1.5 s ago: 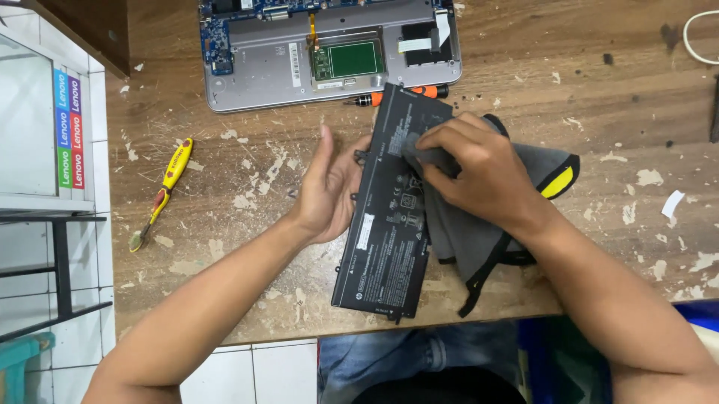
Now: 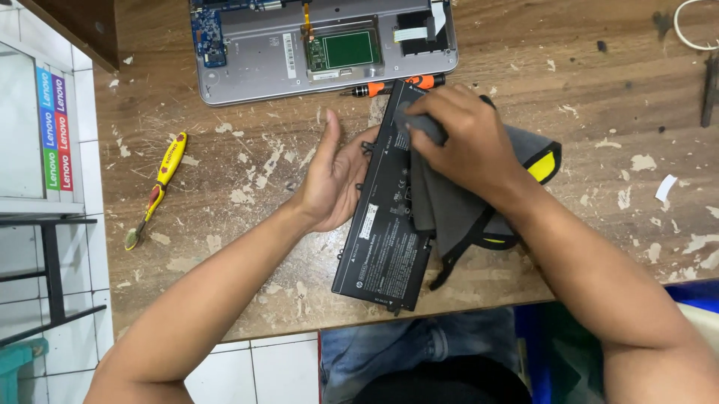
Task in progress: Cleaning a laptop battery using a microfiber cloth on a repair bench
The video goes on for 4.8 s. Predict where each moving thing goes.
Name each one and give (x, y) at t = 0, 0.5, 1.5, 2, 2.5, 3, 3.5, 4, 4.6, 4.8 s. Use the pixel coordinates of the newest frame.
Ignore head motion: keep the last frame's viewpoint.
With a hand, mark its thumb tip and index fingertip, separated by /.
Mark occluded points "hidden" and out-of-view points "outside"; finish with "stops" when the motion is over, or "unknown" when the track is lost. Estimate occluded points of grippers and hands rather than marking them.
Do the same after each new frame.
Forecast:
black laptop battery: (392, 198) (390, 172) (382, 158) (380, 150) (388, 149) (392, 152) (392, 158) (386, 157) (384, 153) (386, 151)
gray and yellow microfiber cloth: (474, 196) (485, 195) (496, 202) (496, 203) (488, 191) (458, 180) (437, 175) (439, 173) (447, 176) (462, 175)
left hand: (321, 121)/(386, 129) (301, 111)/(367, 102) (300, 116)/(347, 101) (276, 137)/(319, 128) (290, 164)/(331, 156) (314, 109)/(362, 113) (317, 105)/(366, 123) (317, 94)/(387, 124) (303, 96)/(372, 120) (305, 102)/(370, 122)
right hand: (414, 125)/(407, 115) (422, 129)/(416, 120) (421, 163)/(419, 153) (426, 176)/(419, 169) (419, 136)/(417, 124) (387, 149)/(377, 139) (364, 161)/(349, 152) (368, 163)/(348, 156) (369, 205)/(351, 210) (386, 162)/(372, 157)

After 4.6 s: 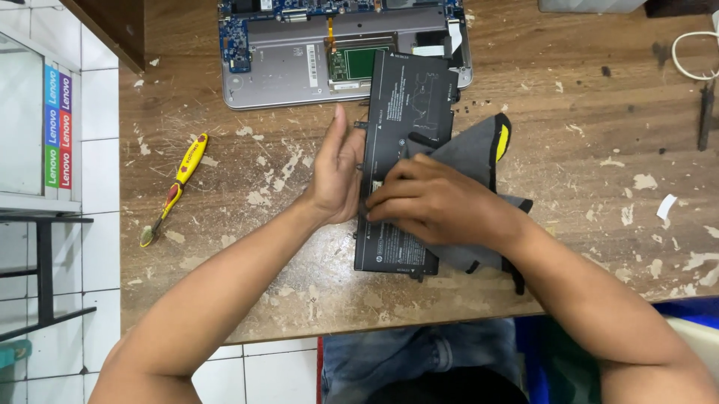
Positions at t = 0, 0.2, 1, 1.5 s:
left hand: (330, 105)/(393, 132) (329, 112)/(389, 134) (325, 120)/(378, 126) (329, 109)/(394, 122)
right hand: (387, 213)/(370, 218) (405, 173)/(392, 167) (381, 198)/(370, 195) (380, 212)/(365, 209)

